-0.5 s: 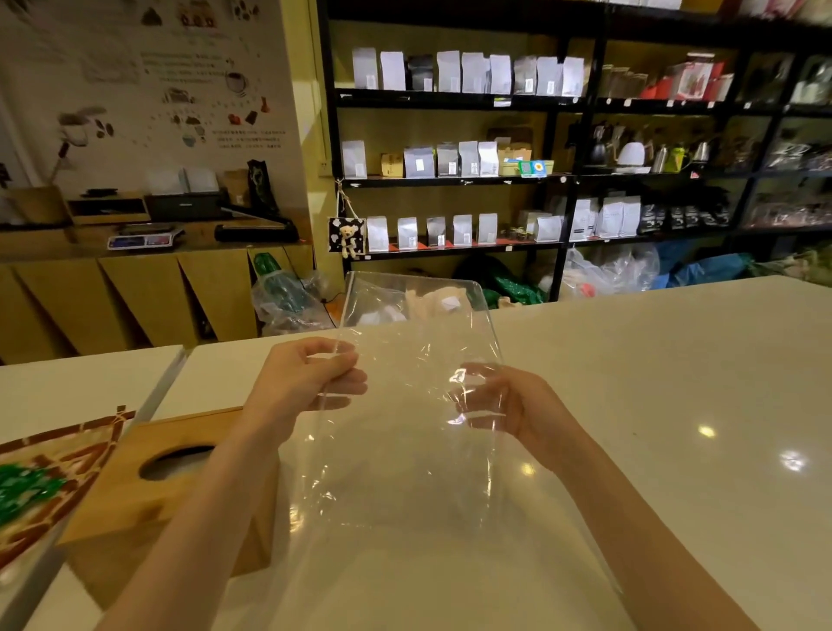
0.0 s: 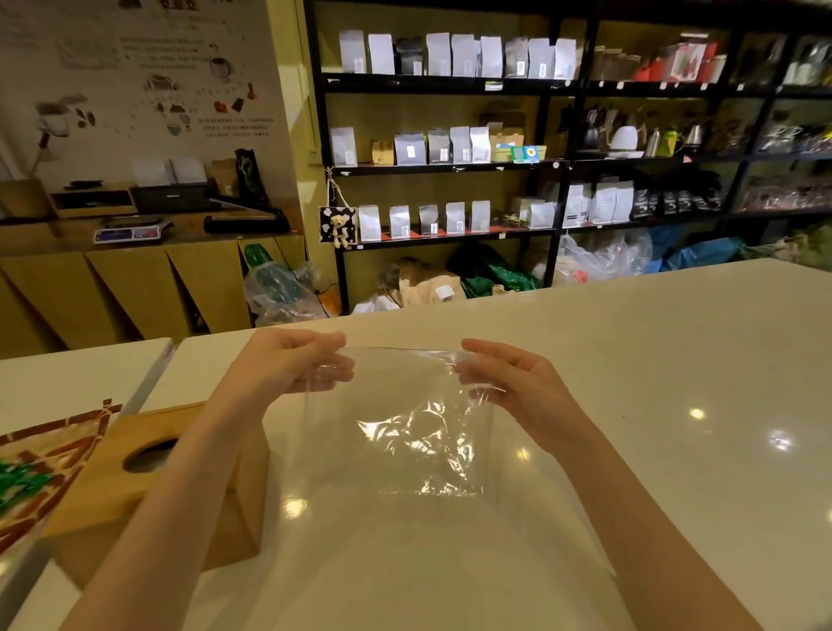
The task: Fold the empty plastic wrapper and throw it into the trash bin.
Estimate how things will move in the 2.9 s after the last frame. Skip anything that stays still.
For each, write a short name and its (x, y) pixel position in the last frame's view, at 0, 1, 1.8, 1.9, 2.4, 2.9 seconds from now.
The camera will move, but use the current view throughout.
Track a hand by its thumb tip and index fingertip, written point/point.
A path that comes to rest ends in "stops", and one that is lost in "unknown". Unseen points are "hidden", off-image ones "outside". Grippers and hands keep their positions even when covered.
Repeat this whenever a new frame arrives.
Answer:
clear plastic wrapper: (400, 419) (445, 519) outside outside outside outside
left hand: (347, 335)/(354, 340) (340, 541)/(357, 492) unknown
right hand: (470, 362)/(458, 344) (491, 368)/(474, 367) outside outside outside outside

